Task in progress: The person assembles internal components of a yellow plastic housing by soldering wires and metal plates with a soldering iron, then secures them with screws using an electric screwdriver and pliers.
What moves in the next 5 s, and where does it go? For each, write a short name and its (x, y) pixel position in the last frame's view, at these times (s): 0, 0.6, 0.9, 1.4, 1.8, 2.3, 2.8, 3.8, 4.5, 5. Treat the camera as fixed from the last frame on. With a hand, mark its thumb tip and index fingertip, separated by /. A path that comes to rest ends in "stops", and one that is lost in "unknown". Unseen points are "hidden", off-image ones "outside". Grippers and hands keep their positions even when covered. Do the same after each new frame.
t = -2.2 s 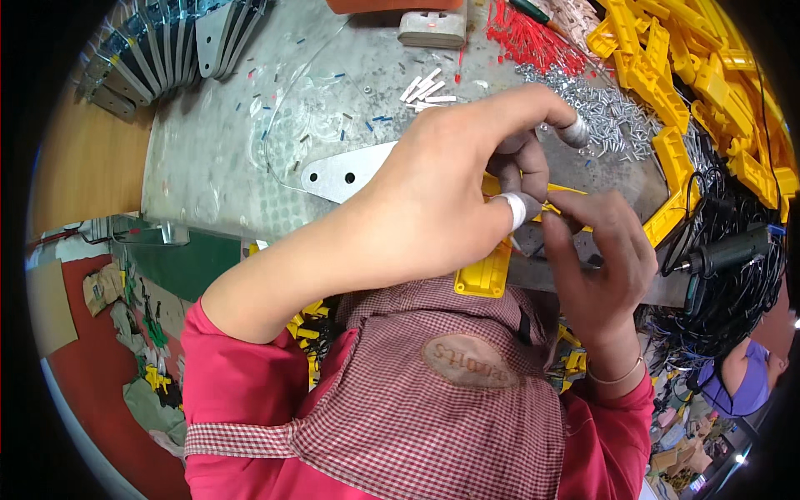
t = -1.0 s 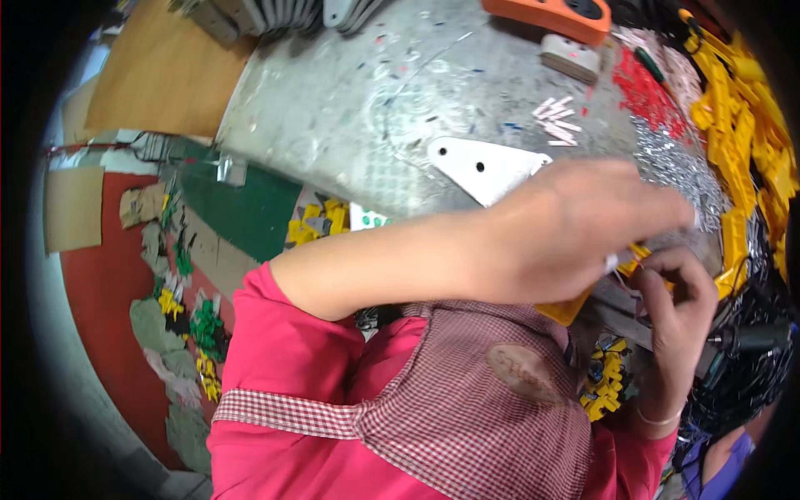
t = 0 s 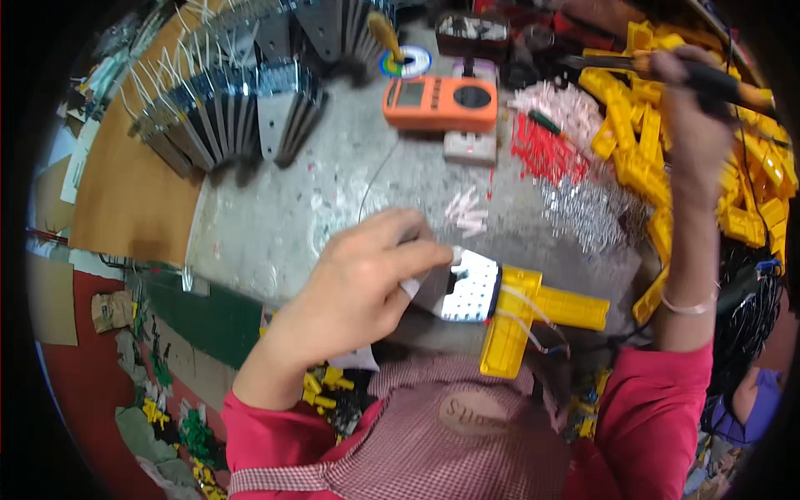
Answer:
black and orange soldering iron: (681, 72) (675, 295) (675, 290) (673, 290) (671, 287) (667, 309) (662, 306) (667, 94) hidden hidden
black power cord: (619, 340) (619, 340) (619, 340) (619, 340) (619, 340) (619, 340) (619, 340) (619, 340) (600, 344) (603, 327)
thin solder wire: (366, 194) (439, 181) (446, 176) (446, 176) (444, 179) (467, 201) (468, 204) (361, 194) stops
left hand: (406, 276)/(446, 255) (486, 291)/(543, 277) (497, 289)/(548, 276) (507, 289)/(552, 273) (506, 290)/(549, 275) (513, 312)/(549, 292) (511, 313)/(546, 297) (526, 352)/(541, 346) (516, 314)/(530, 299) (515, 315)/(527, 298)
right hand: (652, 70)/(658, 58) (733, 262)/(715, 247) (725, 259)/(708, 245) (723, 258)/(702, 249) (725, 260)/(705, 253) (724, 276)/(703, 267) (720, 278)/(700, 266) (655, 84)/(652, 77) (557, 341)/(567, 328) (549, 326)/(552, 321)

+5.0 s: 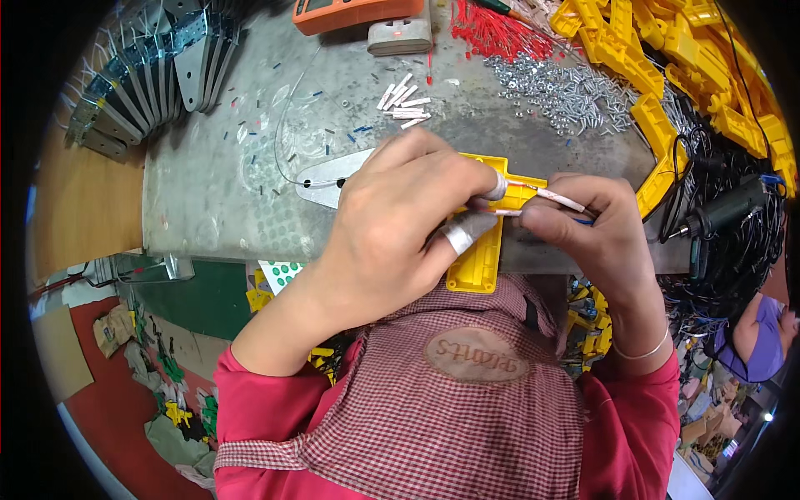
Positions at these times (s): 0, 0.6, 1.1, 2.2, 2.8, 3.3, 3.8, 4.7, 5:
yellow housing half with metal heating plate: (469, 190) (469, 190) (469, 190) (469, 190) (459, 195) (463, 192) (457, 193) (451, 124) (451, 124)
green-handled screwdriver: (504, 10) (504, 10) (504, 10) (504, 10) outside (715, 123) (600, 176) hidden hidden
black power cord: (594, 225) (594, 212) (589, 212) (626, 232) (615, 224) stops
left hand: (472, 213)/(480, 186) (495, 202)/(497, 168) (481, 205)/(503, 175) (465, 226)/(480, 202) (486, 222)/(487, 206) (463, 213)/(467, 199) (482, 217)/(483, 195) (643, 167)/(635, 150) (573, 183)/(556, 67)
right hand: (523, 225)/(527, 220) (540, 189)/(535, 201) (540, 184)/(550, 198) (507, 276)/(516, 259) (494, 1)/outside (741, 128)/(702, 121) (705, 99)/(654, 213) (567, 226)/(541, 197) (596, 73)/(574, 42)

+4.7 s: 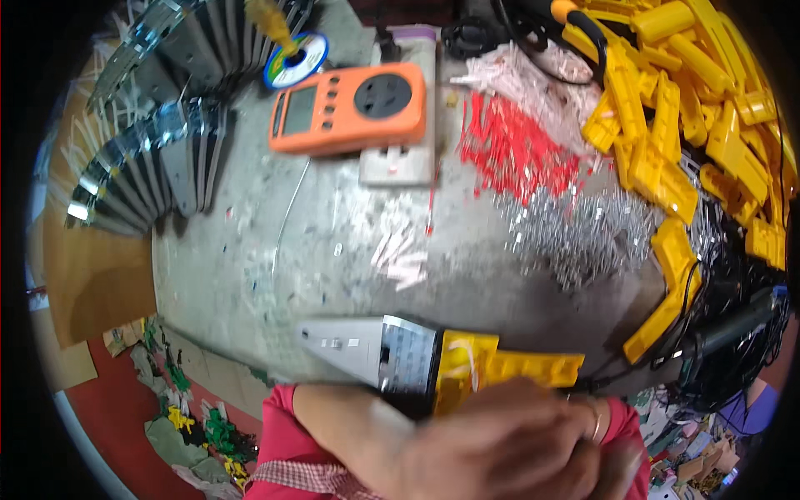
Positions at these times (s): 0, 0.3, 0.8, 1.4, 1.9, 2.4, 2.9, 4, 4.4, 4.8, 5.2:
yellow housing half with metal heating plate: (440, 360) (440, 360) (441, 354) (445, 347) (441, 344) (431, 345) (425, 339) (440, 342) (438, 344) (440, 343) (439, 356)
yellow plastic housing cover: hidden hidden hidden hidden hidden (746, 160) (746, 160) (626, 354) (690, 401) (631, 413) (490, 360)
black power cord: (600, 379) (600, 379) (600, 379) (599, 400) (594, 361) (586, 362) (593, 368) stops
left hand: (606, 441)/(608, 427) (534, 443)/(560, 368) (456, 416)/(482, 385) (452, 413)/(479, 386) (457, 381)/(508, 360) (458, 394)/(493, 359) (452, 390)/(490, 357) (465, 386)/(505, 351) (464, 389)/(503, 354) (467, 386)/(493, 360) (417, 440)/(422, 425)
right hand: (499, 496)/(483, 485) (607, 369)/(604, 328) (524, 376)/(506, 359) (613, 395)/(613, 378) (596, 365)/(605, 350) (582, 365)/(588, 355) (717, 219)/(723, 189) (654, 340)/(656, 307) (646, 417)/(662, 311) (620, 396)/(635, 331) (530, 368)/(527, 341)

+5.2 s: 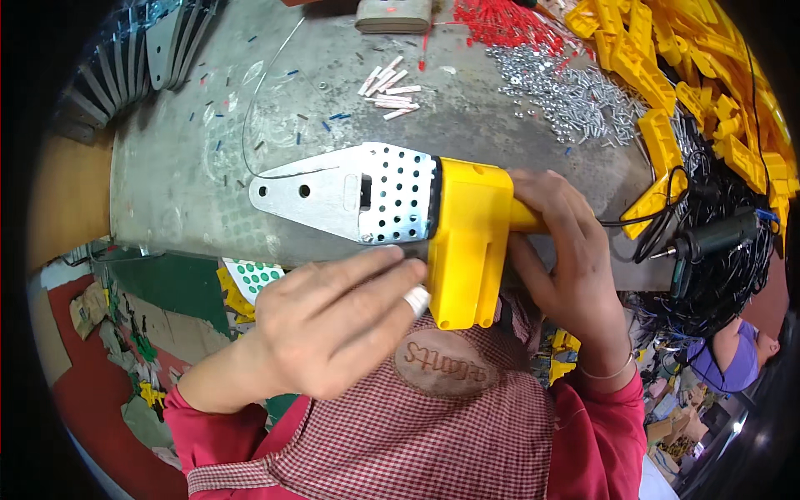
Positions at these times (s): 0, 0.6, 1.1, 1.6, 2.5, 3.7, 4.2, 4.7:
yellow housing half with metal heating plate: (425, 197) (409, 192) (421, 191) (429, 197) (436, 200) (427, 194) (428, 194) (447, 186)
yellow plastic housing cover: (481, 219) (471, 219) (487, 216) (492, 218) (490, 209) (492, 214) (494, 209) (508, 208)
small silver screws: hidden hidden (612, 126) (616, 101) (500, 171) (580, 238) (597, 270) (488, 318)
left hand: (403, 324)/(411, 295) (447, 319)/(465, 269) (468, 309)/(476, 267) (476, 315)/(493, 270) (484, 302)/(500, 279) (477, 293)/(493, 275) (471, 292)/(501, 268) (460, 294)/(515, 251)
right hand: (526, 232)/(524, 180) (515, 182)/(522, 191) (597, 142)/(614, 127) (608, 107)/(605, 94) (518, 176)/(503, 156) (577, 246)/(595, 236) (566, 277)/(591, 267) (485, 330)/(501, 319)

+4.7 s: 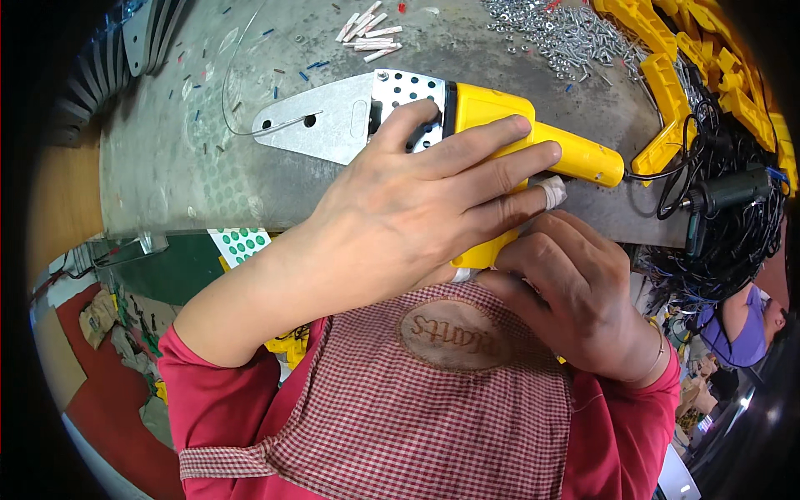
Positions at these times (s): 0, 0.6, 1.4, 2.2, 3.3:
yellow housing half with metal heating plate: (444, 122) (440, 121) (444, 109) (449, 115) (465, 117)
small silver screws: (498, 265) (451, 265) hidden hidden hidden
left hand: (465, 241)/(523, 189) (451, 237)/(530, 196) (516, 242)/(555, 159) (508, 107)/(584, 67) (517, 150)/(543, 121)
right hand: (494, 280)/(511, 264) (462, 312)/(470, 295) (640, 88)/(642, 86) (554, 179)/(562, 158) (692, 208)/(713, 209)

